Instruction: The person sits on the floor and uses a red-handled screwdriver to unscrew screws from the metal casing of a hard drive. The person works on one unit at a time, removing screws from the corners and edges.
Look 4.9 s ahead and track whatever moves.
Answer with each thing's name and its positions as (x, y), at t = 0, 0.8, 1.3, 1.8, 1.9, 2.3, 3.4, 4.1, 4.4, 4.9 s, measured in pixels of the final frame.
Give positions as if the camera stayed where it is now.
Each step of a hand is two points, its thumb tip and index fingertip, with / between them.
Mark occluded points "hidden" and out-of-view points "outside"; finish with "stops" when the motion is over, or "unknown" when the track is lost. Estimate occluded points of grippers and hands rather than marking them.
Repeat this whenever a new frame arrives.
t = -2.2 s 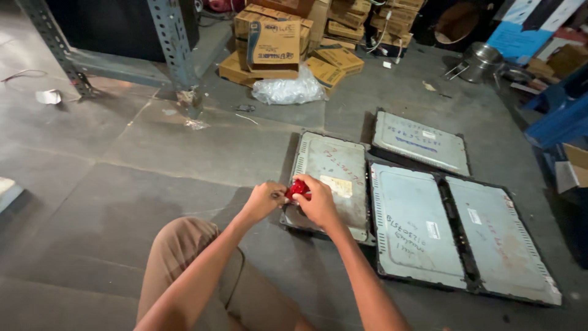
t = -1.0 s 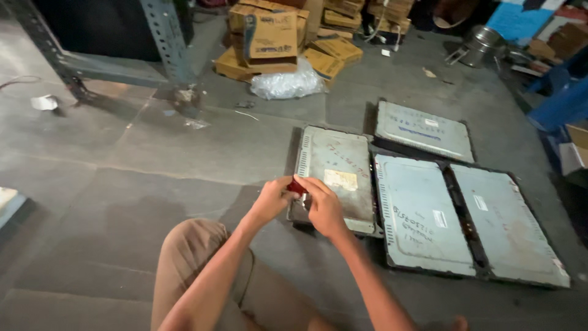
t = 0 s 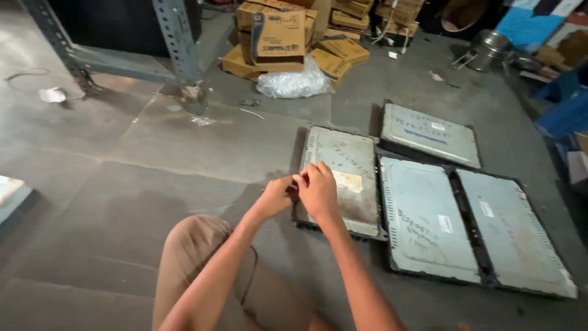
left hand: (295, 195)/(301, 184) (291, 196)/(300, 181) (298, 198)/(302, 183) (302, 198)/(301, 185) (301, 198)/(301, 186) (298, 199)/(306, 182) (271, 163)/(260, 146) (296, 199)/(300, 191) (295, 197)/(302, 191) (295, 195)/(301, 187)
right hand: (297, 177)/(304, 178) (295, 184)/(305, 180) (294, 230)/(310, 180) (345, 176)/(345, 172) (340, 175)/(337, 172) (303, 185)/(304, 181) (304, 190)/(303, 183) (301, 187)/(308, 183) (304, 184)/(311, 182) (297, 189)/(307, 185)

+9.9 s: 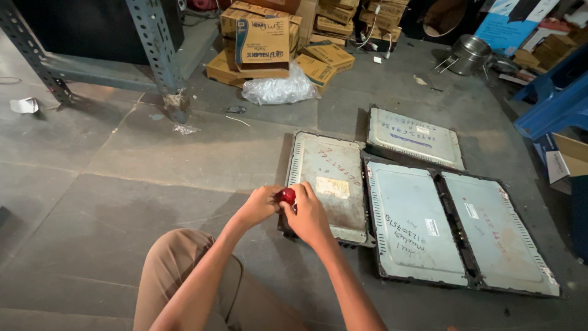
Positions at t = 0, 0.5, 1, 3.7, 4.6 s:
small red-handled tool with metal part: (288, 195) (288, 198) (288, 203) (295, 206) (292, 201)
left hand: (280, 208)/(290, 197) (284, 193)/(289, 184) (280, 212)/(288, 203) (294, 219)/(294, 205) (279, 209)/(287, 199)
right hand: (283, 205)/(291, 193) (281, 190)/(290, 171) (287, 210)/(294, 194) (458, 289)/(451, 265) (283, 205)/(292, 191)

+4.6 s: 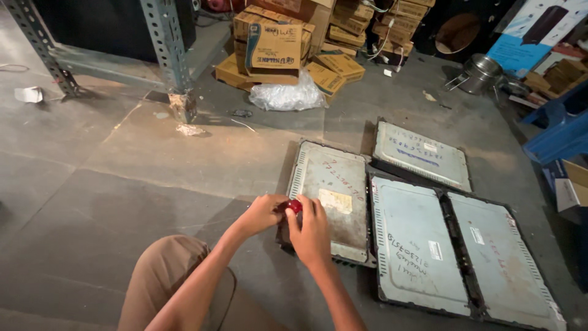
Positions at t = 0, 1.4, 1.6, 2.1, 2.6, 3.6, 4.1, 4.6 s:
small red-handled tool with metal part: (294, 206) (280, 195) (287, 202) (289, 209) stops

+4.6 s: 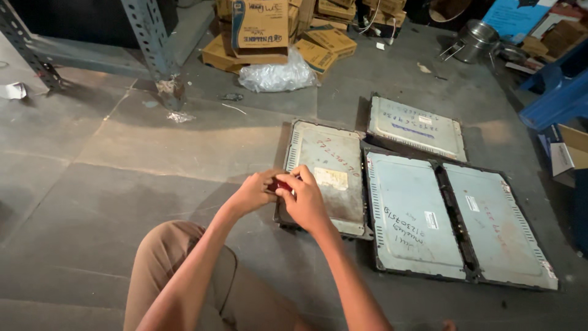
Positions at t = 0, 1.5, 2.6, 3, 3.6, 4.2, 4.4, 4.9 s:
small red-handled tool with metal part: (281, 185) (287, 188) (285, 187) (286, 185) (286, 187) (289, 189) (296, 190) (284, 187)
left hand: (279, 196)/(285, 176) (283, 196)/(285, 184) (286, 198)/(284, 191) (283, 196)/(282, 186) (284, 197)/(283, 184) (286, 196)/(282, 188) (280, 193)/(285, 185) (282, 196)/(281, 180)
right hand: (280, 190)/(280, 178) (279, 191)/(282, 180) (294, 187)/(281, 176) (298, 180)/(289, 174) (290, 189)/(285, 177) (290, 188)/(288, 179) (298, 188)/(296, 178) (287, 188)/(283, 175)

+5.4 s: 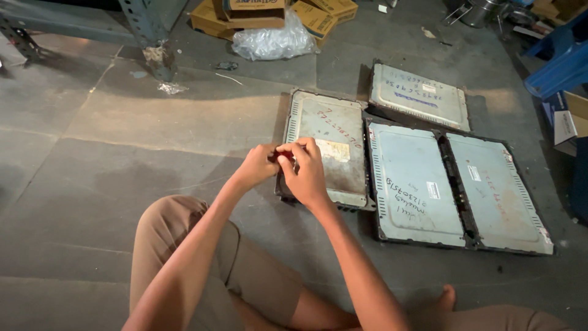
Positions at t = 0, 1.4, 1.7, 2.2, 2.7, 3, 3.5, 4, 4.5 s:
left hand: (281, 164)/(284, 153) (283, 167)/(284, 159) stops

